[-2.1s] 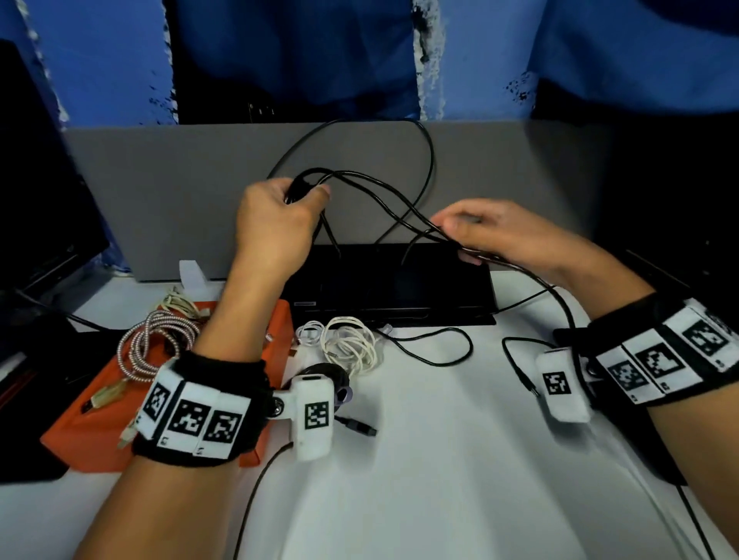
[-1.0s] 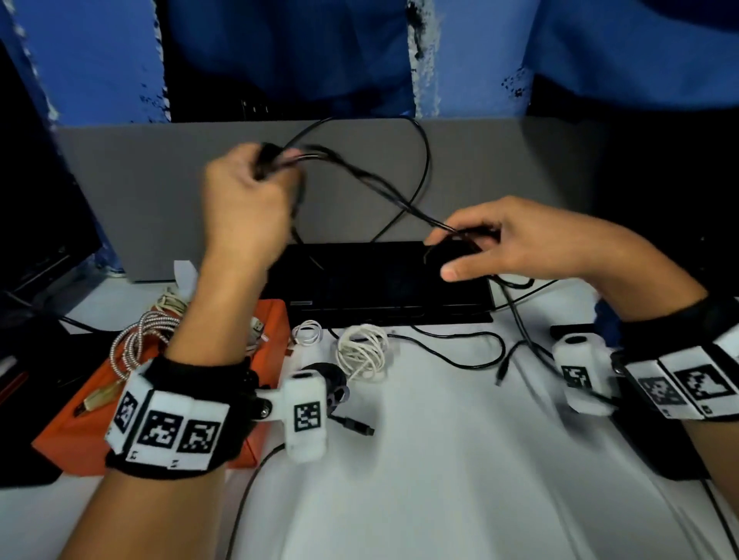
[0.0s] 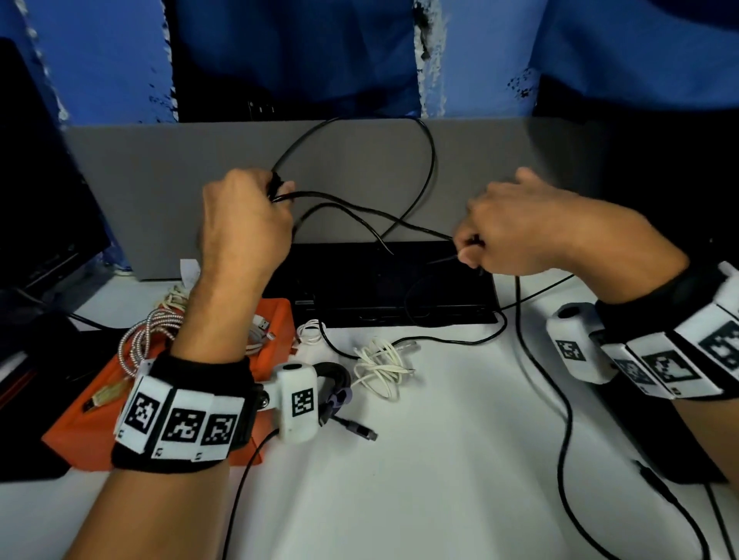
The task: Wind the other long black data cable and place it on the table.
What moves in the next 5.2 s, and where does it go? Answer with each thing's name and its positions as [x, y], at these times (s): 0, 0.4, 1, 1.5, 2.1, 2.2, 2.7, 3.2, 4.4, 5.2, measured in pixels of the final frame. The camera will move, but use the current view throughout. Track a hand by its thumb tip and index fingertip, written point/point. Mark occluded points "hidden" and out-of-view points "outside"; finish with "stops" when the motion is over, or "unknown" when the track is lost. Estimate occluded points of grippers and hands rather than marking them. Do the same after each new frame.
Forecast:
long black data cable: [335, 204] [398, 214] [319, 163] [348, 171] [351, 174] [351, 173] [361, 183] [361, 176] [467, 126] [475, 201]
coiled white cable: [381, 368] [381, 368] [381, 368] [372, 362] [367, 358] [353, 358] [344, 336] stops
left hand: [295, 178]/[286, 197] [418, 232]/[411, 235] [296, 163]/[304, 182] [336, 173]/[336, 191] [352, 176]/[354, 188] [355, 175]/[355, 187] [363, 186]/[363, 199] [366, 173]/[368, 187] [468, 88]/[438, 123] [469, 192]/[432, 212]
right hand: [456, 247]/[473, 263] [412, 245]/[412, 248] [464, 272]/[451, 233] [366, 376]/[394, 369] [365, 350]/[383, 356] [350, 345]/[366, 358] [383, 319]/[373, 312] [431, 333]/[423, 326] [539, 236]/[551, 237] [615, 120]/[581, 189]

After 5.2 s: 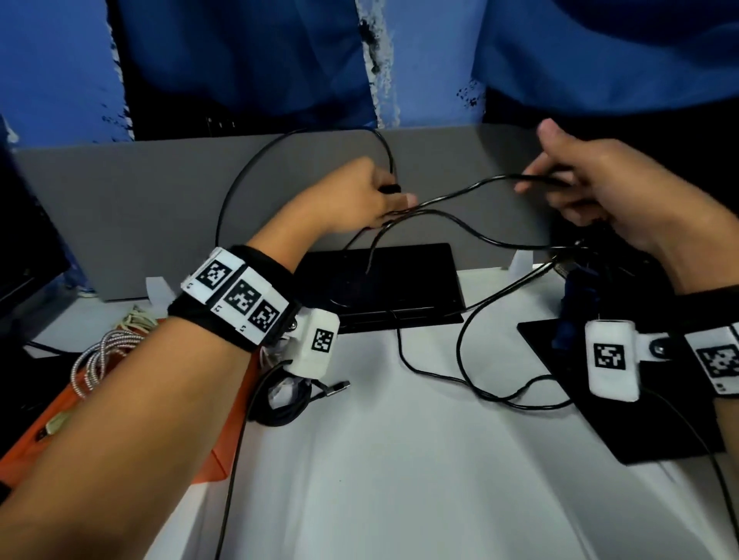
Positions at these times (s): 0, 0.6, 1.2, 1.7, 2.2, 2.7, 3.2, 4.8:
long black data cable: [421, 208] [452, 183] [451, 212] [324, 136] [450, 205] [387, 136] [238, 84] [355, 228]
left hand: [417, 200]/[383, 220] [442, 135]/[429, 168] [418, 176]/[449, 204] [286, 122]/[301, 85] [457, 201]/[425, 228] [389, 131]/[375, 165] [182, 29]/[194, 44] [375, 233]/[388, 252]
right hand: [535, 130]/[516, 193] [469, 147]/[441, 132] [459, 162]/[438, 182] [453, 262]/[441, 268] [493, 212]/[482, 222] [479, 217]/[464, 150] [501, 202]/[530, 205] [372, 288]/[396, 308]

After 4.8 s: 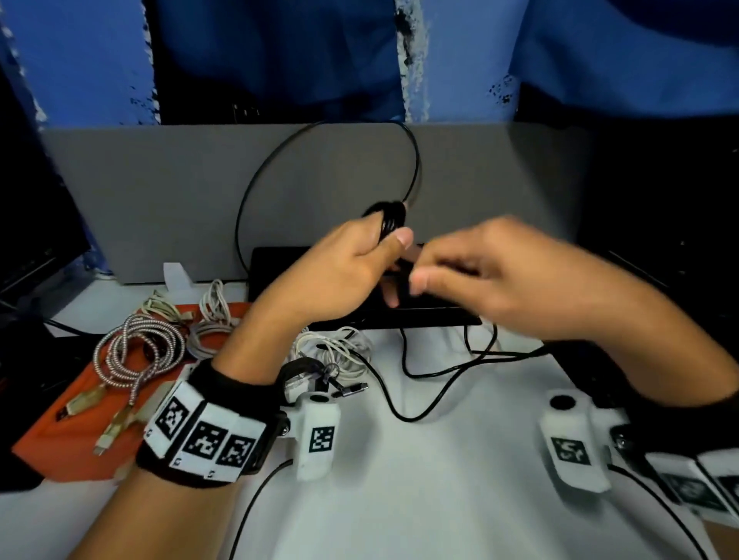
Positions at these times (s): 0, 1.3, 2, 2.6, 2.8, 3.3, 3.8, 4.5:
long black data cable: [390, 222] [239, 142] [300, 147] [317, 150] [321, 155] [353, 193] [366, 187] [411, 240]
coiled white cable: [335, 352] [335, 352] [343, 357] [301, 352] stops
left hand: [409, 228]/[419, 248] [184, 85]/[207, 102] [264, 97]/[292, 125] [286, 107]/[310, 139] [288, 111]/[311, 142] [351, 159]/[362, 187] [305, 142]/[347, 128] [428, 229]/[429, 283]
right hand: [407, 285]/[429, 306] [506, 213]/[521, 225] [376, 378]/[380, 367] [382, 336]/[363, 321] [415, 333]/[408, 327] [373, 265]/[388, 290] [438, 197]/[417, 167] [463, 238]/[466, 241]

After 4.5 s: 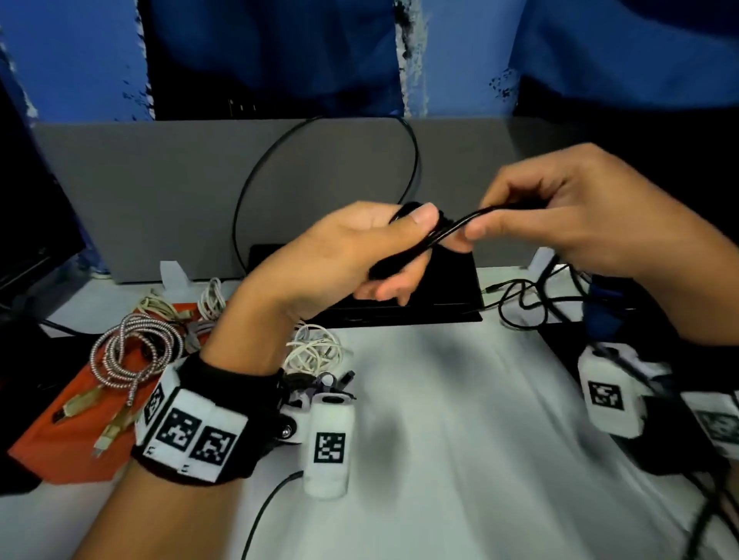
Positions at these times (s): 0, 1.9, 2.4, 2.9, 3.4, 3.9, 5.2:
long black data cable: [413, 237] [274, 145] [229, 125] [384, 179] [422, 196] [385, 176] [421, 266]
left hand: [431, 225]/[431, 280] [237, 89]/[263, 113] [181, 97]/[193, 104] [367, 136]/[388, 167] [389, 142]/[422, 170] [414, 183]/[402, 230] [430, 180]/[472, 312]
right hand: [466, 234]/[469, 237] [502, 235]/[520, 261] [524, 289]/[529, 304] [471, 148]/[430, 182] [436, 206]/[416, 228] [420, 280]/[433, 308] [457, 165]/[453, 228]

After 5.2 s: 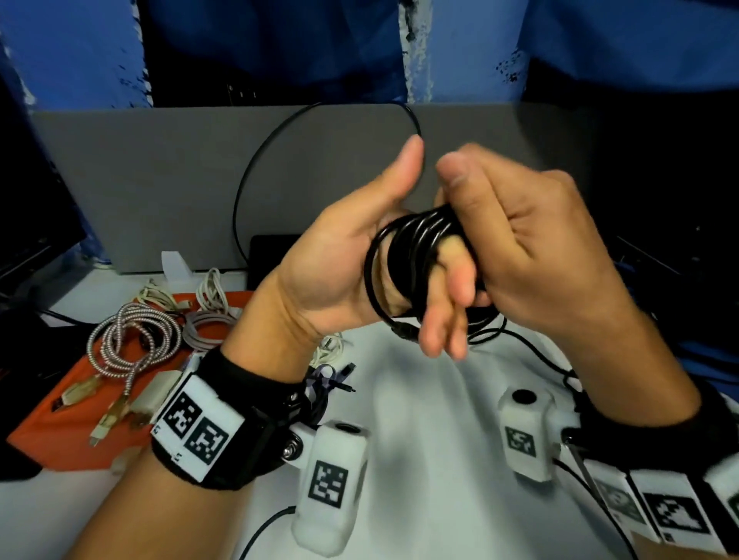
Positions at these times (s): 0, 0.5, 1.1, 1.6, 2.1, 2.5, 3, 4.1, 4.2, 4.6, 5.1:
long black data cable: [418, 254] [426, 213] [244, 106] [425, 202] [416, 177] [356, 151] [418, 230] [423, 246] [432, 230] [409, 185] [371, 162]
left hand: [429, 163]/[470, 302] [415, 154]/[498, 194] [273, 94]/[327, 146] [454, 196]/[492, 233] [384, 118]/[432, 170] [389, 139]/[408, 176] [454, 209]/[458, 257] [476, 220]/[423, 316] [484, 257]/[441, 316] [393, 141]/[417, 187] [331, 104]/[386, 108]
right hand: [456, 146]/[452, 214] [473, 138]/[439, 192] [383, 294]/[343, 277] [475, 124]/[439, 161] [461, 130]/[399, 196] [400, 261]/[390, 269] [449, 143]/[418, 213] [479, 181]/[485, 196] [472, 158]/[479, 187] [458, 150]/[449, 200] [437, 202]/[422, 223]

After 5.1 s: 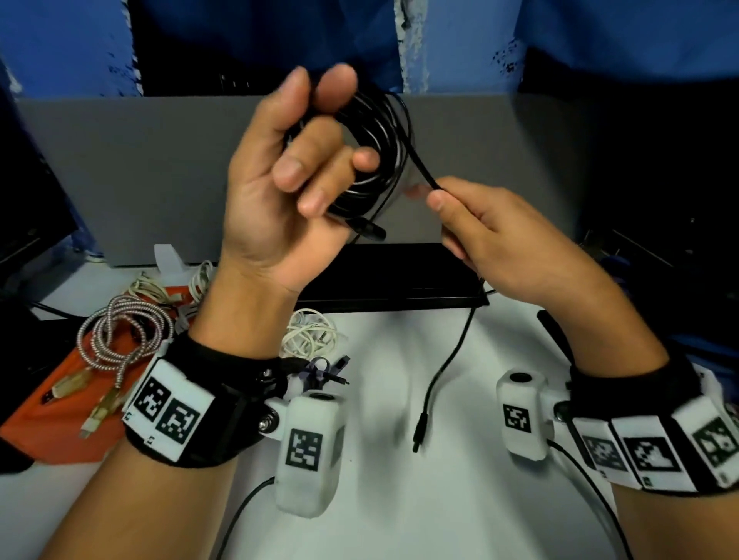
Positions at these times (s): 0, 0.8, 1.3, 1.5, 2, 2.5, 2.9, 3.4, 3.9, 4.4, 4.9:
long black data cable: [364, 150] [386, 221] [388, 235] [394, 240] [416, 182] [426, 206] [420, 181] [443, 196] [428, 209] [419, 209] [401, 221]
left hand: [321, 89]/[376, 92] [427, 185]/[400, 284] [406, 215]/[391, 256] [408, 195]/[395, 238] [400, 121]/[397, 166] [419, 132]/[420, 167] [403, 133]/[397, 178] [362, 210]/[370, 217] [357, 209]/[357, 219] [402, 194]/[377, 179] [409, 198]/[407, 202]
right hand: [431, 192]/[416, 214] [379, 230]/[431, 210] [428, 162]/[399, 175] [415, 157]/[394, 210] [502, 109]/[444, 144] [438, 149]/[426, 180] [441, 147]/[427, 158] [452, 151]/[451, 176] [436, 170]/[438, 185] [433, 165]/[417, 182] [409, 174]/[405, 203]

